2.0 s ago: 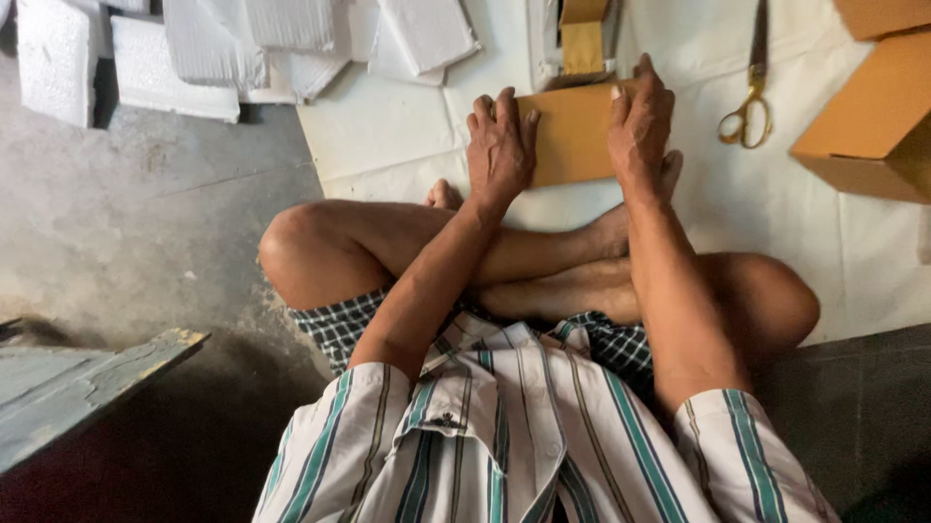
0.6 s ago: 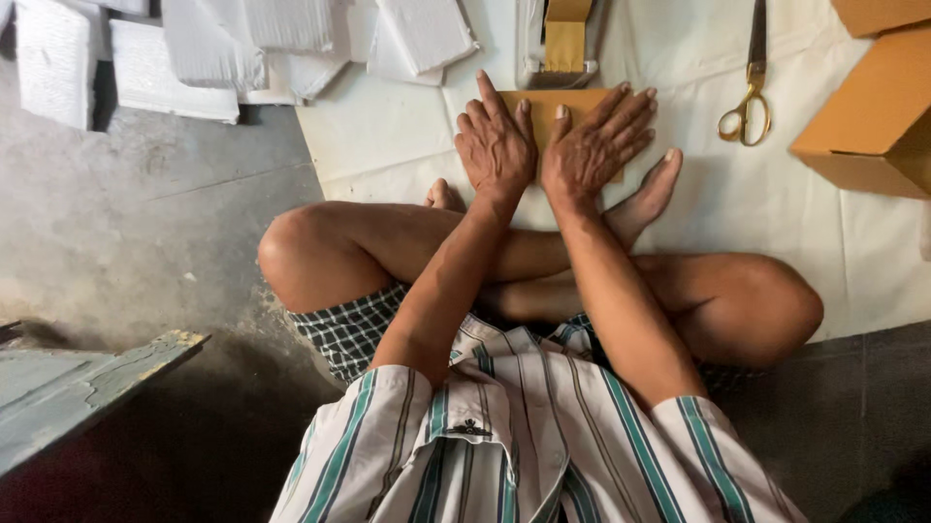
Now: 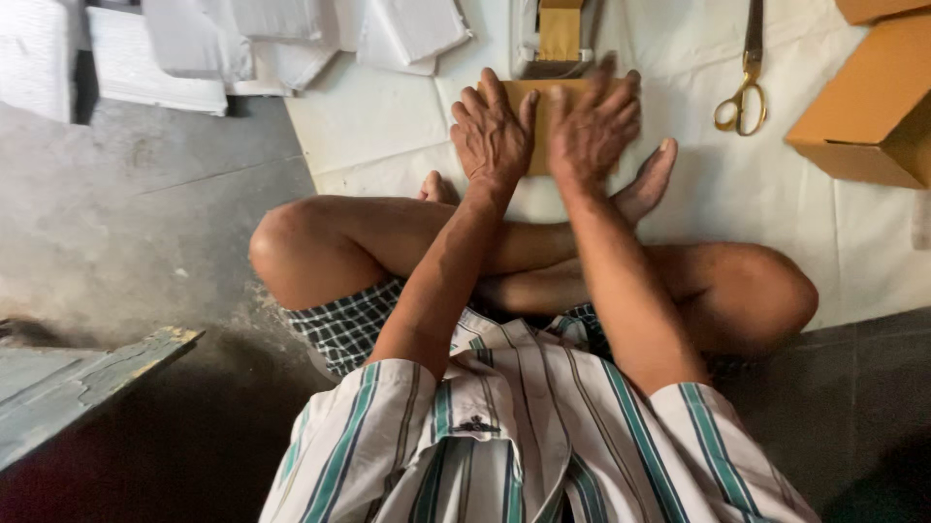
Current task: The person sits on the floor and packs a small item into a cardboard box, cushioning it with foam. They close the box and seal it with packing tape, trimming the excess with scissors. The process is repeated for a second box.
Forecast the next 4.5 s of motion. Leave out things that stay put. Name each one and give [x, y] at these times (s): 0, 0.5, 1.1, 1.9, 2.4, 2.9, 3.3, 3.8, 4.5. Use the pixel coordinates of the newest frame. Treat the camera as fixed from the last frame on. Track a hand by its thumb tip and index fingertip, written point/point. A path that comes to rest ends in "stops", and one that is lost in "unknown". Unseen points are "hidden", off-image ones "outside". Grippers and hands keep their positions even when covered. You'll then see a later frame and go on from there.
sealed brown cardboard box: [553, 126] [559, 172] [552, 195] [620, 195] [564, 239] [565, 233] [750, 201] outside outside
left hand: [531, 104]/[483, 79] [519, 151]/[473, 144] [511, 177]/[468, 152] [488, 192]/[500, 148] [450, 162]/[510, 172] [483, 208]/[495, 136] [433, 153]/[447, 144] [446, 163]/[458, 159] [419, 171]/[429, 165]
right hand: [557, 97]/[615, 67] [651, 122]/[640, 114] [684, 141]/[645, 128] [693, 232]/[674, 197] [603, 292]/[652, 248] [629, 298]/[682, 214] [801, 321]/[810, 271] [914, 455]/[896, 428] outside

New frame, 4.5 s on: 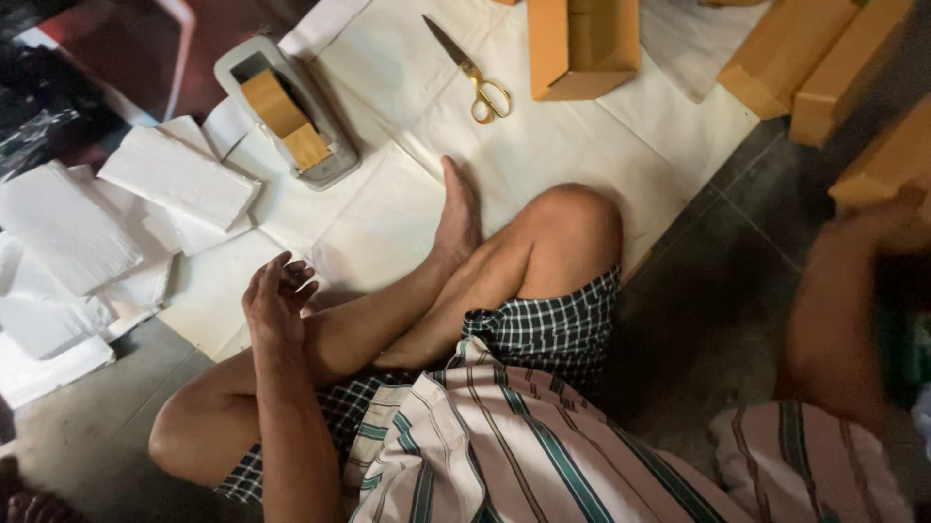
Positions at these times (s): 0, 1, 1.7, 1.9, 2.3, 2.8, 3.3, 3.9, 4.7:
long white foam sheet: [180, 179] [180, 179] [180, 179] [180, 179] [180, 179] [180, 179] [180, 179] [164, 141] [109, 165]
left hand: [273, 263]/[287, 256] [136, 264]/[123, 255] outside [141, 230]/[133, 227] [225, 213]/[224, 214] [270, 236]/[262, 237] [280, 238]/[273, 242] [249, 154]/[129, 148] [178, 182]/[54, 182]
right hand: [917, 168]/[925, 169] [547, 115]/[555, 97] [466, 145]/[459, 128] [392, 164]/[382, 151] [402, 146]/[395, 140] [388, 162]/[391, 148] [385, 162]/[390, 153] [387, 168]/[393, 159] [386, 175]/[394, 164]

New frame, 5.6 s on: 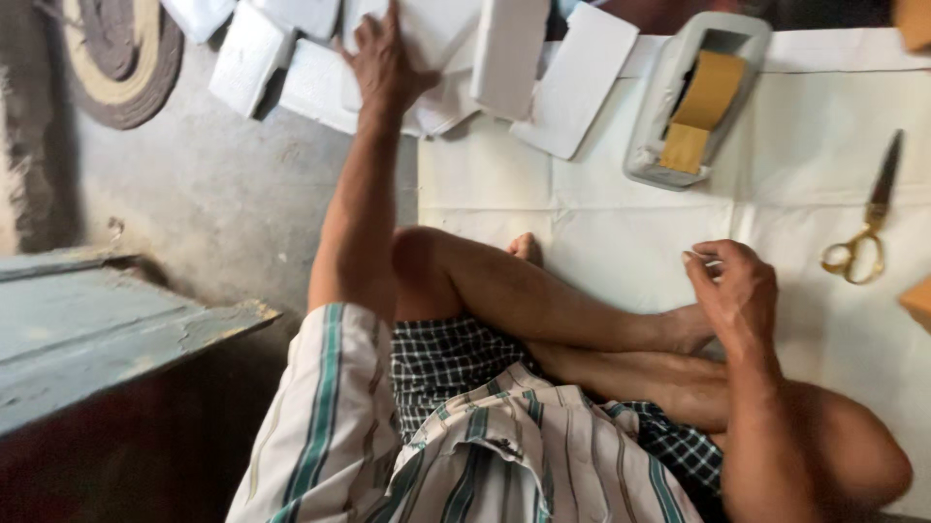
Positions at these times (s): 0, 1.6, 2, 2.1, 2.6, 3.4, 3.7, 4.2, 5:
open brown cardboard box: hidden hidden [678, 90] [628, 169] [633, 277] [636, 265] stops
grey tape dispenser with brown tape: [697, 100] [697, 100] [697, 100] [697, 100] [697, 100] [675, 82] [682, 77] [670, 67] [670, 67]
right hand: [686, 257]/[700, 251] [670, 259]/[682, 249] [677, 253]/[686, 249] [698, 246]/[691, 245] [712, 261]/[694, 242] [739, 145]/[698, 125] [752, 135]/[702, 117] [765, 257]/[757, 234] [752, 226]/[756, 209]

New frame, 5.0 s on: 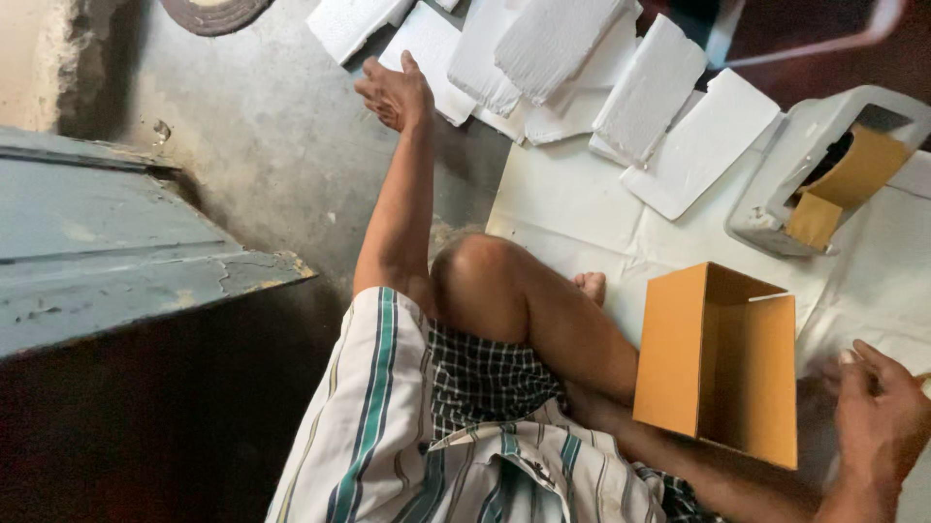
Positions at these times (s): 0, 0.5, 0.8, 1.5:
white rectangular foam piece: hidden hidden outside [638, 191]
right hand: [847, 365]/[854, 348] [840, 358]/[855, 351] [827, 361]/[839, 354] [861, 406]/[864, 378]

